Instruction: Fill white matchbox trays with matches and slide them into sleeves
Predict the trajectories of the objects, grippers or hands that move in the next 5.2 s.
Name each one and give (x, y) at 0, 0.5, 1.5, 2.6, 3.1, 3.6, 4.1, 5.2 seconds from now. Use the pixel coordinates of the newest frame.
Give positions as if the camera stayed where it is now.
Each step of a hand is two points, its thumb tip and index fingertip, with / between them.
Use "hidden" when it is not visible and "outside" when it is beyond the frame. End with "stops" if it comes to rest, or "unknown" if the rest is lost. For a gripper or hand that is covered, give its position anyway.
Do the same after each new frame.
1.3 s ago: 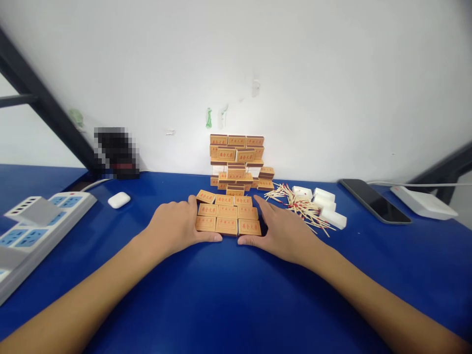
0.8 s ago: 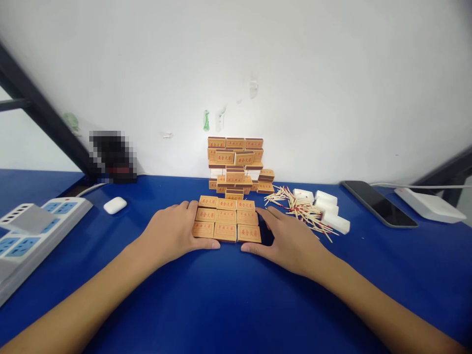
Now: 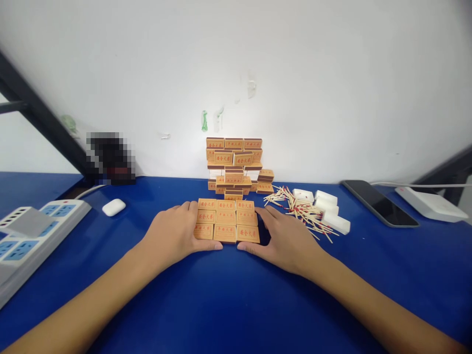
orange matchbox sleeve: (265, 174) (265, 174) (267, 171) (235, 221) (187, 187) (181, 204) (205, 207) (205, 204)
white matchbox tray: (336, 222) (336, 222) (336, 222) (336, 222) (336, 222) (337, 207) (276, 205) (230, 219)
left hand: (222, 244)/(196, 218) (186, 210)/(179, 195) (196, 204)/(192, 205) (226, 234)/(227, 213) (187, 198)/(180, 190) (179, 211)/(175, 203) (206, 213)/(203, 200) (227, 231)/(231, 208)
right hand: (240, 244)/(250, 213) (286, 200)/(289, 203) (267, 172)/(276, 178) (265, 214)/(267, 222) (336, 214)/(342, 213) (342, 217)/(350, 211) (286, 218)/(286, 205) (306, 216)/(315, 221)

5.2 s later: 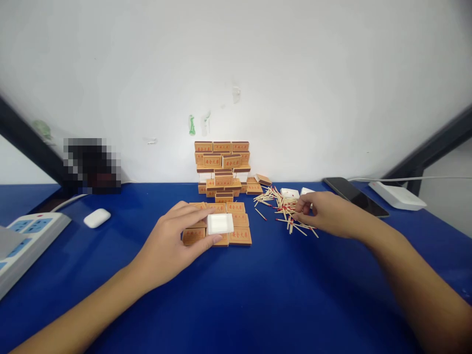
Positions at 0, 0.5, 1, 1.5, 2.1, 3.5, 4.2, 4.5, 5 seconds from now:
white matchbox tray: (220, 223) (221, 229) (225, 236) (228, 244) (227, 231) (223, 227) (227, 229) (227, 227) (220, 223)
small bunch of red-tipped matches: hidden (291, 211) (246, 230) (235, 243) (231, 239) (226, 234) (230, 236) hidden hidden
red-tipped match: hidden hidden hidden hidden hidden (253, 211) (247, 224) (231, 231) hidden
left hand: (218, 235)/(221, 212) (220, 238)/(222, 218) (228, 247)/(231, 224) (238, 258)/(239, 232) (230, 244)/(227, 218) (224, 238)/(227, 214) (229, 244)/(231, 214) (229, 244)/(230, 213) (222, 235)/(221, 209)
right hand: (293, 215)/(301, 219) (289, 211)/(299, 218) (254, 228)/(254, 233) (238, 242)/(235, 240) (248, 236)/(245, 240) (254, 212)/(259, 217) (249, 211)/(247, 215) (239, 224)/(239, 225) (283, 198)/(287, 204)

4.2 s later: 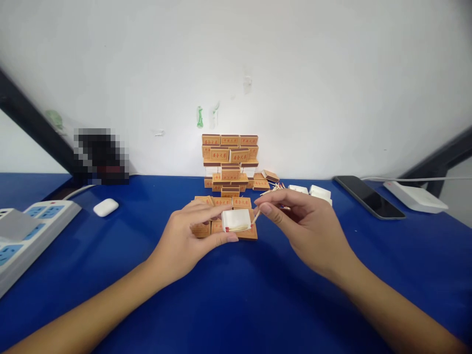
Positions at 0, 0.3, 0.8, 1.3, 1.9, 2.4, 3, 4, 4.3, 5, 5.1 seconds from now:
red-tipped match: (256, 217) (239, 223) hidden hidden hidden hidden hidden hidden hidden hidden hidden
small bunch of red-tipped matches: hidden hidden hidden (288, 212) (242, 234) hidden hidden hidden hidden hidden hidden
small bunch of red-tipped matches: hidden hidden hidden hidden hidden hidden (267, 198) (239, 226) (237, 229) hidden hidden
left hand: (236, 237)/(239, 207) (236, 237)/(238, 206) (229, 228)/(228, 201) (229, 231)/(228, 204) (241, 244)/(240, 214) (232, 235)/(231, 210) (234, 236)/(232, 210) (239, 237)/(235, 208) (238, 237)/(236, 210) (229, 230)/(229, 205) (229, 229)/(230, 206)
right hand: (259, 204)/(256, 208) (247, 217)/(247, 218) (293, 193)/(296, 199) (289, 213)/(291, 219) (253, 232)/(246, 232) (278, 197)/(279, 197) (269, 199)/(274, 204) (246, 218)/(247, 219) (243, 221)/(243, 223) (295, 208)/(299, 215) (294, 208)/(299, 214)

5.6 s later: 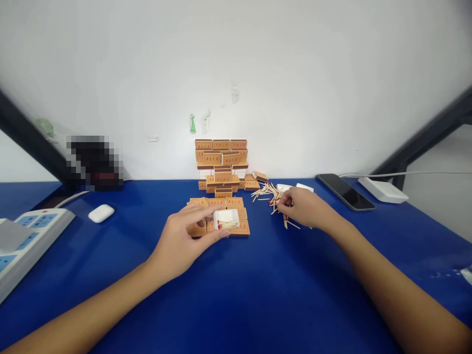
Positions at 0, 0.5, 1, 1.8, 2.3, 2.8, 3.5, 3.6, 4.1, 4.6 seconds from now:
white matchbox tray: (226, 218) (226, 220) (227, 222) (231, 229) (232, 229) (230, 222) stops
small bunch of red-tipped matches: (278, 206) (275, 200) (272, 196) (234, 234) (234, 234) hidden hidden hidden hidden hidden
small bunch of red-tipped matches: hidden hidden hidden hidden hidden hidden (289, 211) (289, 211) (273, 202) (252, 213)
left hand: (225, 230)/(224, 206) (226, 231)/(225, 208) (227, 233)/(227, 210) (233, 242)/(233, 217) (234, 243)/(234, 217) (229, 235)/(227, 211) stops
right hand: (280, 207)/(286, 212) (276, 204)/(284, 214) (268, 200)/(273, 205) (243, 231)/(237, 233) (241, 230)/(236, 233) (273, 200)/(271, 203) (289, 212)/(296, 214) (291, 215)/(297, 215) (269, 202)/(275, 204) (250, 209)/(252, 215)

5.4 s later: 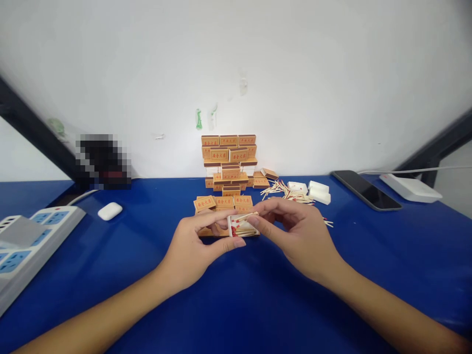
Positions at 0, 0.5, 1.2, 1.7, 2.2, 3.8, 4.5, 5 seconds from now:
small bunch of red-tipped matches: (246, 218) (242, 224) (243, 231) hidden hidden hidden hidden hidden
right hand: (249, 218)/(252, 218) (250, 225)/(246, 218) (250, 222)/(245, 224) (287, 211)/(291, 217) (307, 229)/(315, 231) (295, 218)/(301, 225) (289, 209)/(290, 215) (289, 212)/(291, 220)

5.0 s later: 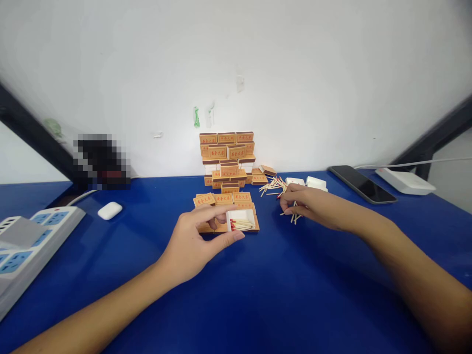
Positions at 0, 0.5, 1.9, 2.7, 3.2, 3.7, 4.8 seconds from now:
small bunch of red-tipped matches: hidden hidden (281, 207) (252, 207) (244, 215) (242, 219) (242, 222)
right hand: (287, 207)/(289, 215) (293, 221)/(287, 215) (280, 209)/(271, 209) (257, 202)/(260, 201) (247, 214)/(252, 217) (247, 216)/(244, 216) (256, 219)/(252, 222)

